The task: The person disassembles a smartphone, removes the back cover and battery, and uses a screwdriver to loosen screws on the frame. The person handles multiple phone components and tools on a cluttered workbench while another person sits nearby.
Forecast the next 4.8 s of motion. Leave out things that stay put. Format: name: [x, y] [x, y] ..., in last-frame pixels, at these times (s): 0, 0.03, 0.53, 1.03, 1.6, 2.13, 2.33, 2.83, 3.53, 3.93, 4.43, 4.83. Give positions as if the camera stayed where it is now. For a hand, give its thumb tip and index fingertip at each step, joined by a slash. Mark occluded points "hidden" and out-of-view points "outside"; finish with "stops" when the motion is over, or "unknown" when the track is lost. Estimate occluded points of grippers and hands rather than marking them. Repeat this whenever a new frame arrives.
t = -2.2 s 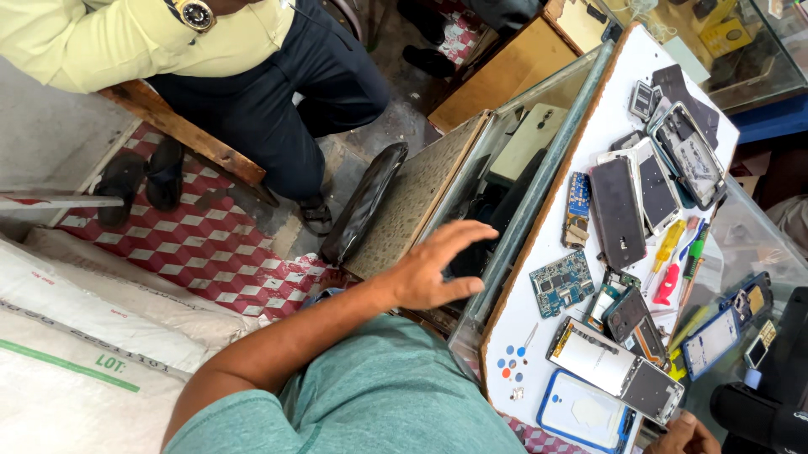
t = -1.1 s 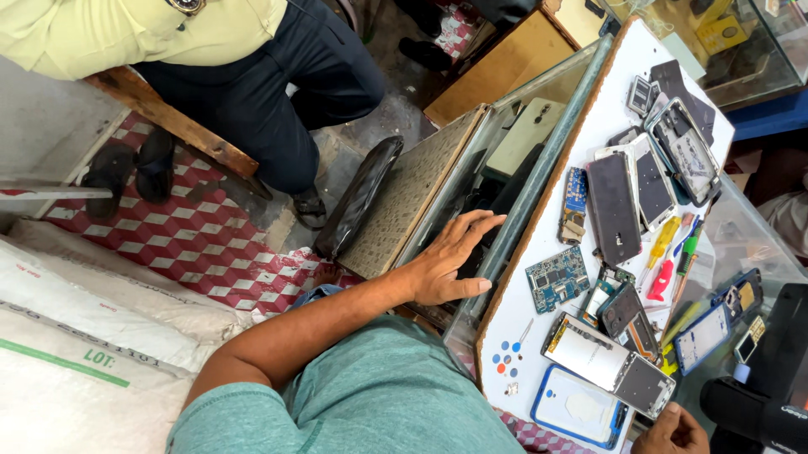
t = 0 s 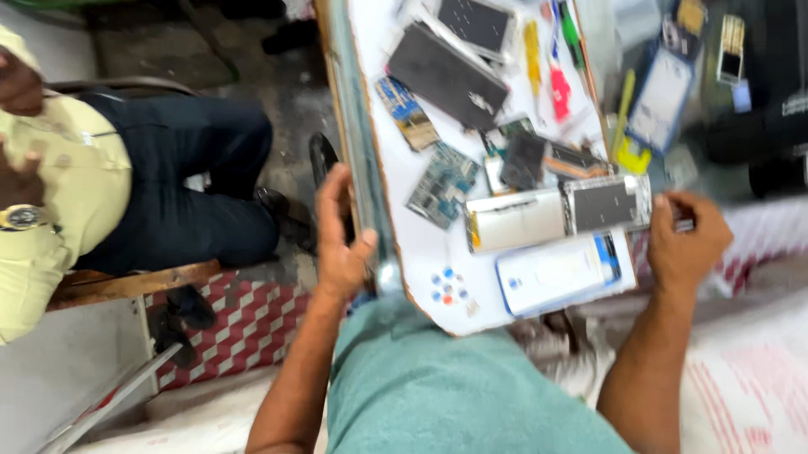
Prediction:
white smartphone frame with attached display panel: [559, 212] [559, 212] [559, 212] [522, 188] [516, 181] [504, 182] [510, 180] [485, 178] [524, 192] [505, 158] [445, 152] [514, 180]
left hand: [372, 233]/[340, 168] [370, 227]/[335, 163] [478, 243]/[498, 175] [467, 222]/[478, 168] [463, 212]/[464, 163] [464, 218]/[462, 169] [465, 221]/[466, 168] [457, 201]/[459, 167] [402, 165]/[440, 148] [427, 193]/[418, 111] [441, 112]/[459, 67] [513, 223]/[517, 121]
right hand: [661, 193]/[668, 187] [661, 196]/[668, 188] [646, 191]/[649, 190] [599, 193]/[618, 179] [601, 201]/[635, 186] [545, 220]/[573, 211] [570, 207]/[594, 201] [508, 229]/[524, 225] [640, 180]/[654, 166] [605, 201]/[618, 171] [518, 250]/[521, 204] [520, 237]/[539, 201]

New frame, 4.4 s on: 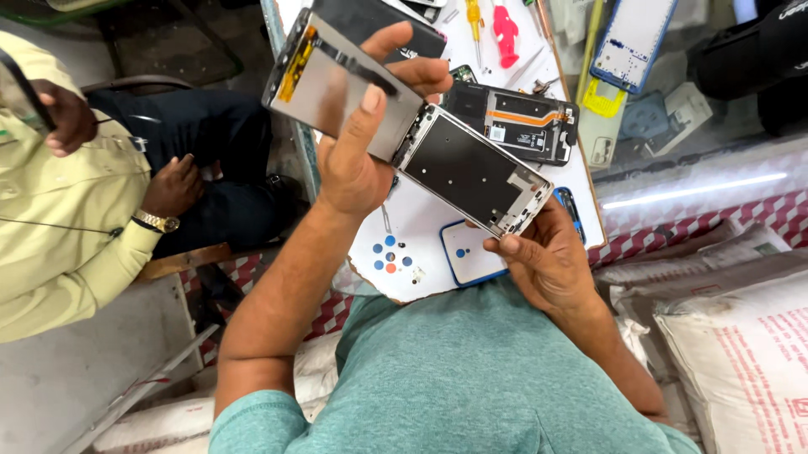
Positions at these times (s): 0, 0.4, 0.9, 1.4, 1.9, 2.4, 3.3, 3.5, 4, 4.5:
white smartphone frame with attached display panel: [410, 136] [492, 158] [456, 141] [469, 150] [468, 145] [455, 138] [438, 142] [450, 143] [472, 141] [493, 146]
left hand: [377, 96]/[400, 38] [495, 205]/[475, 90] [350, 121]/[433, 56] [433, 129]/[479, 79] [427, 130]/[466, 77] [413, 124]/[448, 58] [396, 126]/[420, 52] [415, 136]/[431, 62] [470, 179]/[438, 66] [477, 190]/[459, 77]
right hand: [511, 233]/[515, 179] [508, 220]/[529, 174] [459, 224]/[449, 204] [475, 177]/[479, 176] [478, 213]/[476, 213] [463, 238]/[468, 247] [503, 203]/[515, 198] [502, 204]/[517, 194] [490, 249]/[531, 143] [507, 219]/[533, 139]

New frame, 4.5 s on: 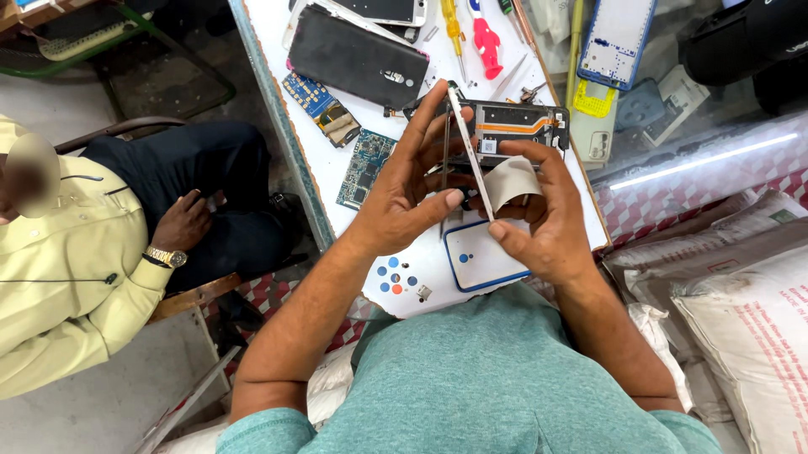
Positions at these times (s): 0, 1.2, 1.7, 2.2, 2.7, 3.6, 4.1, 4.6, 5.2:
white smartphone frame with attached display panel: [465, 158] [471, 137] [468, 137] [470, 136] [473, 135] [444, 141] [440, 153] [438, 161] [449, 163]
left hand: [460, 199]/[433, 94] [461, 187]/[429, 89] [462, 190]/[428, 90] [465, 188]/[428, 91] [467, 188]/[433, 87] [415, 151]/[411, 84] [403, 145]/[422, 81] [409, 157]/[435, 93] [422, 164]/[446, 89]
right hand: [492, 223]/[511, 145] [533, 181]/[525, 128] [529, 180]/[522, 130] [533, 177]/[525, 127] [532, 177]/[525, 129] [472, 214]/[507, 148] [490, 182]/[527, 132] [452, 228]/[456, 217] [442, 220]/[446, 206]

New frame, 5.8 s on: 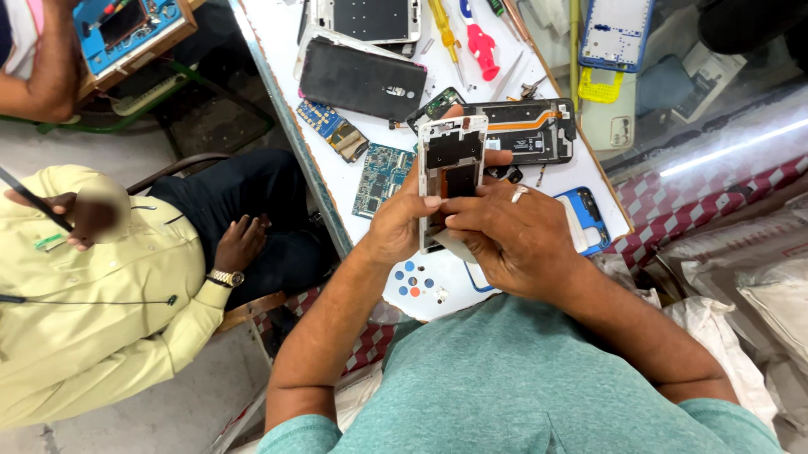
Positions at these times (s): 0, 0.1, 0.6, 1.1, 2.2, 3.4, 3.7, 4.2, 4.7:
white smartphone frame with attached display panel: [451, 177] [451, 177] [476, 191] [453, 175] [448, 174] [458, 201] [445, 210] [443, 222] [426, 208]
left hand: [434, 200]/[459, 107] [435, 208]/[463, 108] [457, 234]/[489, 145] [446, 191]/[476, 136] [419, 181]/[453, 123] [444, 241]/[452, 130] [427, 237]/[433, 133] [431, 251]/[437, 143] [405, 225]/[424, 124]
right hand: [454, 230]/[458, 219] [453, 230]/[459, 217] [478, 199]/[491, 184] [469, 211]/[507, 135] [453, 259]/[497, 154] [458, 220]/[462, 177] [459, 222]/[464, 212] [458, 231]/[461, 228] [469, 241]/[473, 241]

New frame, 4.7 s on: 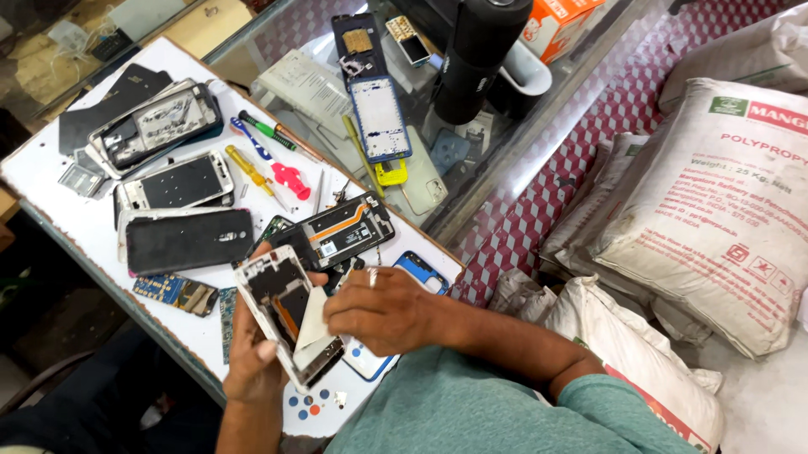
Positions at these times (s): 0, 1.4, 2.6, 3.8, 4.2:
white smartphone frame with attached display panel: [289, 315] [316, 305] [317, 296] [289, 286] [291, 289]
left hand: [271, 340]/[267, 246] [316, 339]/[295, 242] [333, 328]/[283, 241] [303, 311]/[244, 236] [307, 324]/[247, 241]
right hand: [339, 324]/[336, 324] [322, 310]/[305, 286] [329, 317]/[331, 290] [332, 339]/[314, 286] [339, 336]/[322, 287]

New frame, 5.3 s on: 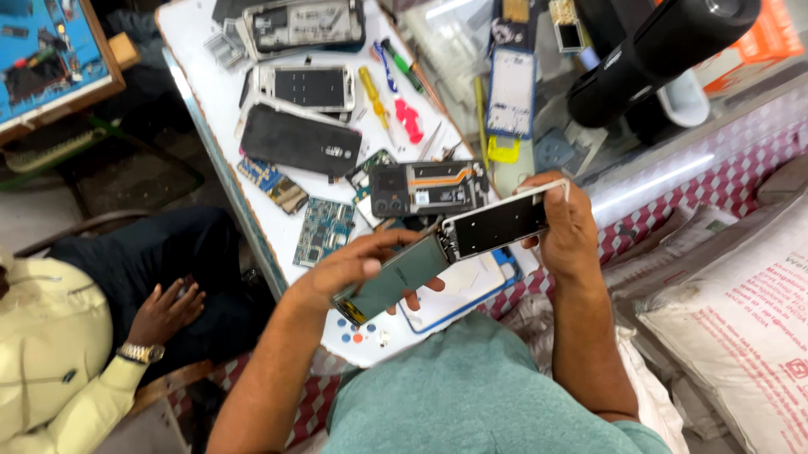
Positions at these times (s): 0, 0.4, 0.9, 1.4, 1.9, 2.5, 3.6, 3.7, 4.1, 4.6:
white smartphone frame with attached display panel: [448, 246] [446, 201] [442, 204] [454, 212] [433, 225] [431, 220] [416, 187] [416, 204] [401, 264] [365, 238]
left hand: [370, 268]/[426, 242] [332, 188]/[383, 183] [357, 215]/[370, 197] [372, 237]/[384, 222] [347, 241]/[360, 228] [343, 236]/[355, 222] [348, 258]/[345, 228] [361, 265]/[355, 224] [350, 307]/[365, 215] [306, 243]/[388, 215]
right hand: [563, 188]/[524, 187] [553, 189]/[527, 177] [542, 194]/[533, 175] [549, 187]/[541, 166] [534, 185]/[530, 164] [538, 173]/[540, 149] [500, 207]/[530, 188] [477, 237]/[516, 229] [433, 277]/[456, 283] [400, 282]/[391, 272]

